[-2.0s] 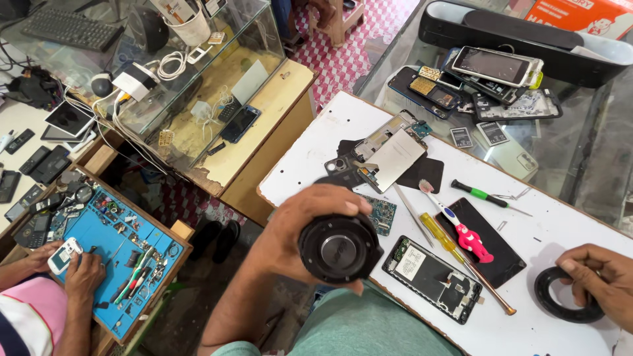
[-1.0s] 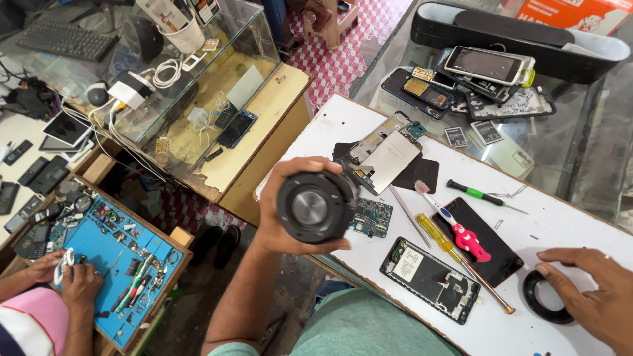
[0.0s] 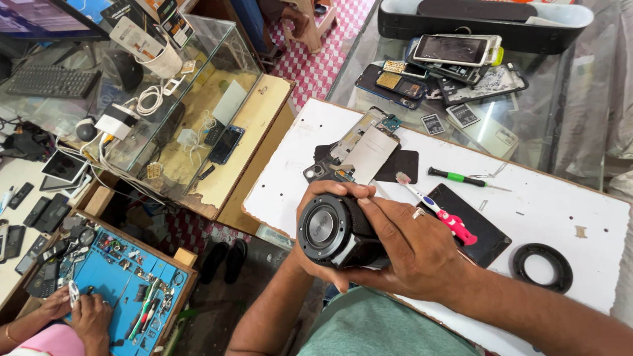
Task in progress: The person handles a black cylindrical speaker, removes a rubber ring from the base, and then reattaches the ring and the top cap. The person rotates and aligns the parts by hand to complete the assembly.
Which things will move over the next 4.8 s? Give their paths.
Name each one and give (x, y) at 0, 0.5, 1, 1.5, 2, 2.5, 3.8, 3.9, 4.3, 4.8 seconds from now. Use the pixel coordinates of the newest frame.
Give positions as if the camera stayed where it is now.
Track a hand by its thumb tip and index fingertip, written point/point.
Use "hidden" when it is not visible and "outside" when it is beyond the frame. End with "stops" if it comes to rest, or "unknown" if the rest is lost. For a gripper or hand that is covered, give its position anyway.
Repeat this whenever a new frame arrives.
black cylindrical speaker: (354, 237) (356, 234) (361, 231) (409, 190) (424, 197) (432, 197) (443, 182) (438, 191) (425, 205) (421, 209)
left hand: (340, 294)/(342, 189) (355, 293)/(345, 191) (325, 284)/(328, 194) (392, 223)/(360, 146) (399, 251)/(369, 158) (408, 254)/(382, 158) (426, 196)/(412, 117) (415, 205)/(412, 123) (396, 230)/(394, 157) (400, 233)/(385, 171)
right hand: (344, 275)/(368, 200) (351, 257)/(368, 197) (393, 274)/(380, 199) (443, 206)/(457, 164) (459, 225)/(472, 156) (464, 216)/(480, 156) (486, 231)/(458, 181) (494, 233)/(455, 185) (490, 239)/(441, 204) (479, 240)/(441, 204)

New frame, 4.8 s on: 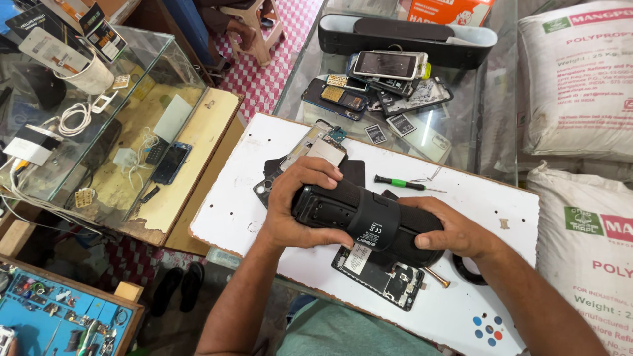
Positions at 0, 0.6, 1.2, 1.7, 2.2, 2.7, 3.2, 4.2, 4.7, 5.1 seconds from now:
black cylindrical speaker: (369, 220) (371, 222) (373, 226) (371, 230) (372, 220) (377, 209) (382, 208) (382, 211) (376, 210) (373, 214)
left hand: (350, 246)/(330, 187) (347, 262)/(336, 173) (347, 282)/(337, 183) (358, 269)/(346, 208) (360, 270)/(332, 171) (380, 262)/(336, 175) (367, 262)/(348, 177) (330, 257)/(324, 187) (324, 250)/(318, 179) (347, 258)/(330, 187)
right hand: (422, 243)/(388, 211) (423, 249)/(393, 221) (417, 262)/(391, 210) (414, 257)/(386, 202) (409, 244)/(396, 190) (411, 229)/(408, 173) (413, 223)/(412, 173) (417, 228)/(424, 177) (415, 234)/(408, 178) (429, 190)/(392, 187)

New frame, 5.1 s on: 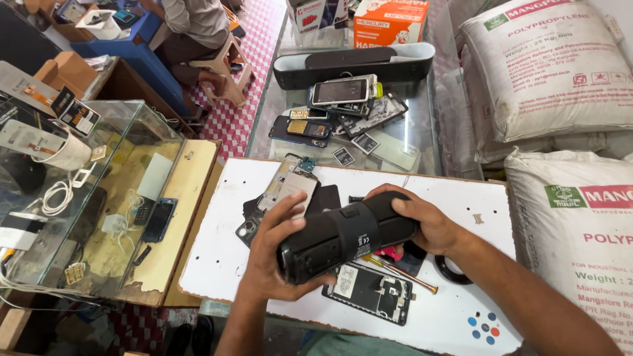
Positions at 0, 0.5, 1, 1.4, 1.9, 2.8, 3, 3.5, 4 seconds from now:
black cylindrical speaker: (350, 234) (332, 239) (375, 213) (390, 209) (409, 198) (422, 186) (443, 182) (538, 186) (418, 191)
left hand: (333, 283)/(300, 220) (306, 272)/(274, 221) (373, 274)/(314, 192) (398, 267)/(336, 175) (387, 260)/(353, 179) (388, 249)/(352, 181) (416, 253)/(370, 180) (225, 248)/(222, 160) (286, 208)/(291, 144)
right hand: (397, 201)/(367, 204) (382, 256)/(361, 192) (421, 169)/(388, 170) (443, 160)/(399, 163) (481, 181)/(453, 140) (510, 184)/(458, 141) (498, 186)/(458, 133) (605, 214)/(610, 120) (446, 217)/(437, 126)

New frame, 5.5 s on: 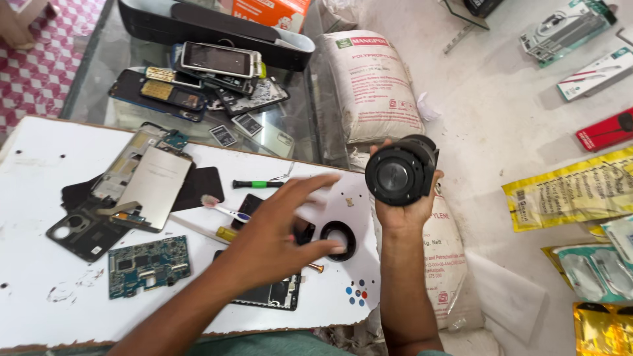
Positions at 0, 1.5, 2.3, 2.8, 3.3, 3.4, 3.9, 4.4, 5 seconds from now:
black cylindrical speaker: (403, 171) (395, 203) (393, 201) (382, 213) (384, 196) (391, 192) (387, 190) (375, 190) (364, 178)
black rubber ring: (337, 241) (337, 241) (337, 241) (337, 241) (337, 241) (337, 241) (334, 250) (261, 207) (246, 165)
left hand: (335, 252)/(334, 180) (343, 253)/(342, 210) (337, 276)/(340, 223) (83, 283)/(31, 259) (200, 285)/(186, 256) (226, 285)/(221, 255) (324, 278)/(330, 236) (266, 240)/(272, 177) (248, 184)/(230, 139)
right hand: (447, 173)/(416, 144) (434, 204)/(390, 169) (434, 203)/(397, 176) (420, 194)/(394, 179) (419, 198)/(380, 176) (424, 197)/(386, 171) (418, 197)/(380, 167) (405, 192)/(371, 169) (383, 183)/(368, 162)

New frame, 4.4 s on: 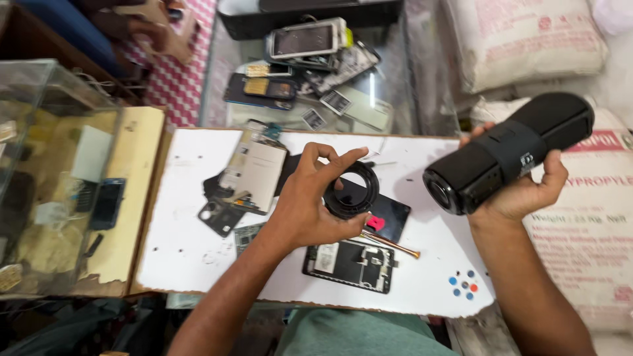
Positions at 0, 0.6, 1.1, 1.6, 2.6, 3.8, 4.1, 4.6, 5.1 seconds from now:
black cylindrical speaker: (508, 153) (489, 140) (452, 131) (415, 145) (401, 155) (401, 165) (407, 175) (425, 161) (447, 170)
black rubber ring: (350, 190) (330, 148) (335, 153) (357, 170) (354, 176) (370, 195) (391, 218) (309, 148) (339, 180)
left hand: (362, 220)/(363, 154) (335, 167)/(315, 121) (345, 186)/(313, 159) (374, 207)/(345, 154) (373, 215)/(346, 145) (374, 222)/(379, 180) (385, 244)/(396, 193) (310, 189)/(321, 123) (348, 207)/(367, 144)
right hand: (560, 154)/(502, 125) (519, 145)/(496, 117) (509, 113)/(454, 100) (461, 132)/(416, 126) (446, 141)/(403, 137) (441, 145)/(393, 149) (445, 152)/(394, 154) (467, 141)/(406, 138) (484, 144)/(403, 137)

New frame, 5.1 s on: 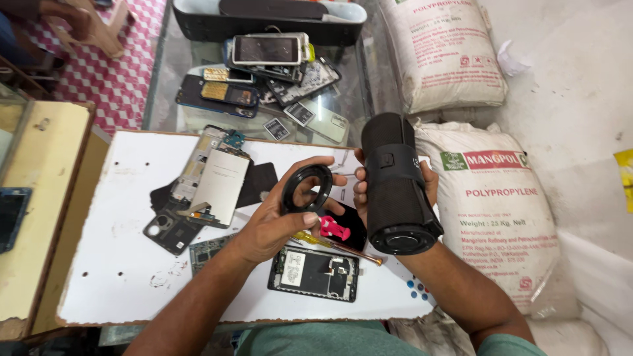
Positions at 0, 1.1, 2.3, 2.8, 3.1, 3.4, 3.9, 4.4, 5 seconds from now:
black cylindrical speaker: (398, 183) (403, 180) (391, 162) (383, 156) (383, 154) (399, 169) (403, 172) (406, 168) (414, 165)
black rubber ring: (307, 192) (300, 192) (332, 218) (330, 213) (327, 209) (344, 241) (350, 260) (351, 248) (338, 229)
left hand: (316, 219)/(330, 158) (252, 163)/(326, 162) (345, 259)/(339, 173) (345, 252)/(344, 171) (342, 246)/(340, 169) (345, 285)/(366, 217) (350, 303)/(376, 243) (353, 291)/(372, 228) (346, 275)/(355, 196)
right hand: (428, 160)/(359, 151) (435, 162)/(373, 152) (434, 151)/(389, 142) (429, 146)/(386, 138) (428, 147)/(384, 139) (433, 152)/(374, 142) (435, 157)/(368, 138) (442, 151)/(374, 137) (453, 160)/(403, 128)

